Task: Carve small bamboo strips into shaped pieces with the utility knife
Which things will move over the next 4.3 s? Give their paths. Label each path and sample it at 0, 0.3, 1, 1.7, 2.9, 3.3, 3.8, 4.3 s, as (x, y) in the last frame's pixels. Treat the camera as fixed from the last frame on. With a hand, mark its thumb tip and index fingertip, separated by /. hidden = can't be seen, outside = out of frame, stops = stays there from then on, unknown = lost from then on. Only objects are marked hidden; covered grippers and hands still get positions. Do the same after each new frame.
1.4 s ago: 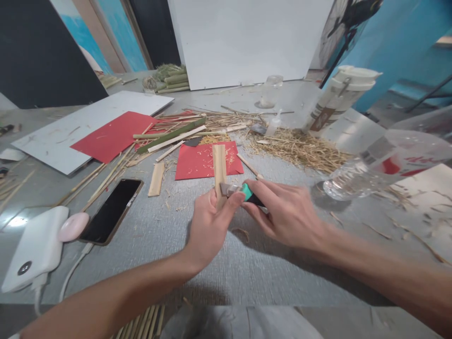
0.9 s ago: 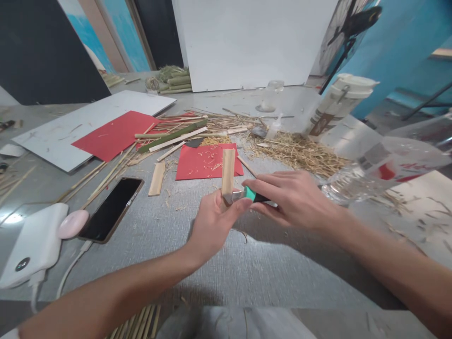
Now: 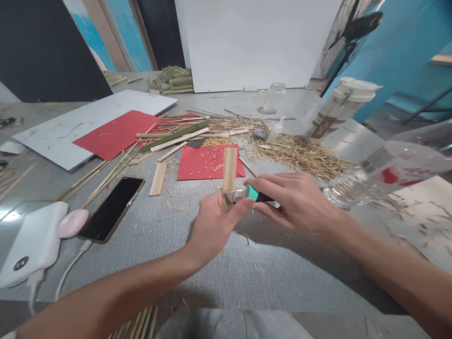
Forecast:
green and black utility knife: (252, 194) (251, 197) (251, 196) (267, 170) (256, 191) (254, 195) stops
left hand: (258, 197)/(235, 214) (251, 194)/(233, 217) (251, 194)/(234, 217) (243, 187)/(247, 202) (250, 200)/(250, 185) (254, 199)/(244, 178) (255, 197)/(251, 179) (251, 192)/(249, 180)
right hand: (251, 204)/(250, 193) (246, 207)/(248, 199) (247, 207)/(247, 197) (258, 175)/(262, 184) (253, 199)/(256, 194) (253, 203)/(255, 195) (253, 204)/(256, 196) (250, 203)/(252, 195)

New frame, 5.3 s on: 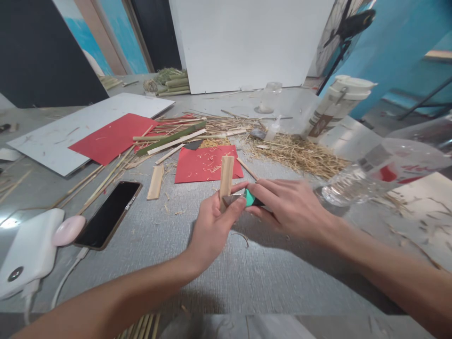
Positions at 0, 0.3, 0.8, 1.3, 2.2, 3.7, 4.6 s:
green and black utility knife: (249, 198) (250, 194) (253, 196) (249, 197) (250, 194) (248, 195) (255, 178)
left hand: (246, 195)/(247, 186) (246, 192)/(244, 183) (249, 197)/(249, 184) (243, 195)/(248, 187) (244, 193)/(245, 194) (244, 190)/(235, 208) (229, 181)/(233, 205)
right hand: (245, 208)/(250, 198) (245, 205)/(250, 195) (248, 206)/(254, 197) (244, 207)/(250, 196) (244, 203)/(249, 194) (243, 205)/(251, 198) (250, 187)/(259, 189)

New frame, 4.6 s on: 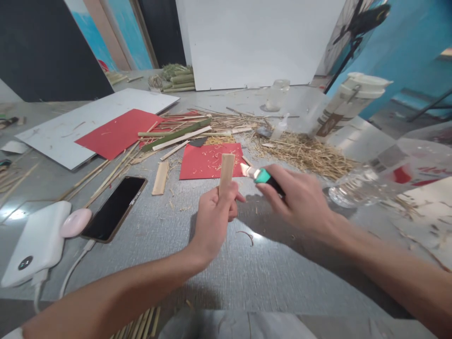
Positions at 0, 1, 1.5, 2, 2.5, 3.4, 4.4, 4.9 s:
carved bamboo strip: (226, 177) (236, 178) (235, 183) (235, 182) (236, 183) (232, 182) (235, 186) (230, 184)
green and black utility knife: (263, 176) (257, 188) (256, 195) (256, 194) (257, 193) (255, 197) (259, 197) (253, 194)
left hand: (237, 178)/(239, 203) (252, 196)/(249, 186) (259, 197)/(258, 179) (257, 197)/(257, 179) (259, 197)/(256, 179) (252, 193)/(254, 186) (257, 197)/(256, 180) (248, 190)/(251, 205)
right hand: (257, 185)/(266, 188) (255, 195)/(260, 195) (253, 204)/(258, 199) (253, 203)/(259, 198) (254, 203)/(258, 197) (252, 204)/(255, 197) (255, 204)/(260, 197) (251, 202)/(254, 193)

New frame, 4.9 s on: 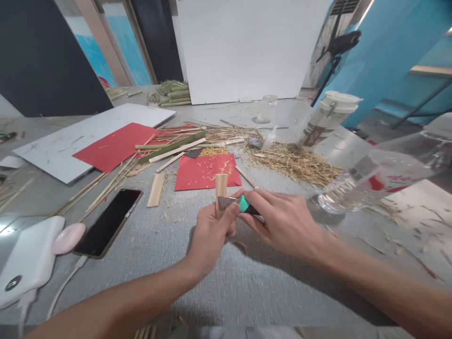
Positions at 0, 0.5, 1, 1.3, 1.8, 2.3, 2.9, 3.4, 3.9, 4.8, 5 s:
carved bamboo strip: (221, 195) (234, 196) (233, 198) (221, 192) (225, 190) (223, 190) (228, 192) (228, 193) stops
green and black utility knife: (244, 204) (270, 179) (273, 178) (262, 195) (257, 195) (250, 201) (248, 204) stops
left hand: (238, 201)/(242, 214) (239, 198)/(249, 213) (237, 199)/(226, 196) (238, 198)/(237, 203) (233, 196)/(238, 194) (244, 209)/(241, 188) (249, 206)/(241, 216) (251, 211)/(249, 206) (248, 206)/(245, 217) stops
right hand: (241, 212)/(245, 203) (256, 186)/(263, 191) (252, 191)/(256, 196) (243, 207)/(250, 215) (245, 203)/(262, 207) (249, 208)/(253, 204) (248, 211)/(244, 199) (247, 212)/(242, 199) (245, 213)/(245, 199) (246, 213)/(245, 202) (244, 214)/(248, 206)

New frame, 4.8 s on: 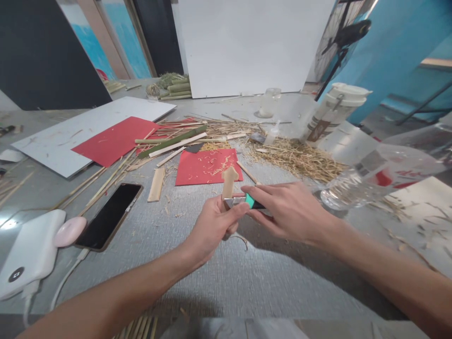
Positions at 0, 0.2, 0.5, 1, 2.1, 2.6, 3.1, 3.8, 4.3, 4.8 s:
green and black utility knife: (250, 201) (249, 202) (247, 203) (246, 203) (244, 200) (247, 199) (260, 180) (258, 186) (254, 193) (254, 194)
left hand: (252, 201)/(247, 212) (249, 200)/(246, 211) (245, 198)/(234, 217) (244, 195)/(227, 215) (242, 195)/(222, 216) (242, 194)/(225, 216) (234, 188)/(232, 200) (239, 201)/(237, 189) (239, 197)/(239, 191) (240, 199)/(236, 194)
right hand: (248, 208)/(246, 197) (246, 209)/(250, 201) (243, 209)/(252, 207) (242, 208)/(252, 210) (241, 206)/(251, 207) (240, 206)/(250, 203) (250, 188)/(255, 186) (251, 192)/(252, 186) (251, 201)/(251, 194) (252, 202)/(249, 192)

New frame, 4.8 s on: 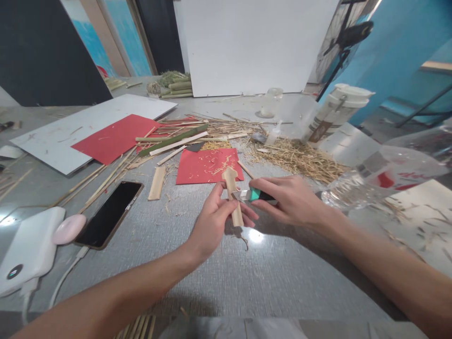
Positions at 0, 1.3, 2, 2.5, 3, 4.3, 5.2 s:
carved bamboo strip: (233, 195) (230, 193) (229, 193) (224, 193) (231, 195) (227, 194) (224, 192)
green and black utility knife: (255, 194) (251, 199) (251, 201) (248, 201) (252, 201) (251, 201) (249, 199)
left hand: (241, 199)/(238, 194) (251, 199)/(232, 219) (250, 199)/(237, 216) (245, 198)/(226, 220) (254, 203)/(230, 222) (251, 201)/(242, 217) (252, 200)/(244, 209)
right hand: (253, 202)/(250, 192) (249, 207)/(247, 195) (247, 208)/(250, 198) (244, 209)/(255, 206) (250, 208)/(251, 200) (248, 209)/(248, 200) (245, 208)/(246, 198)

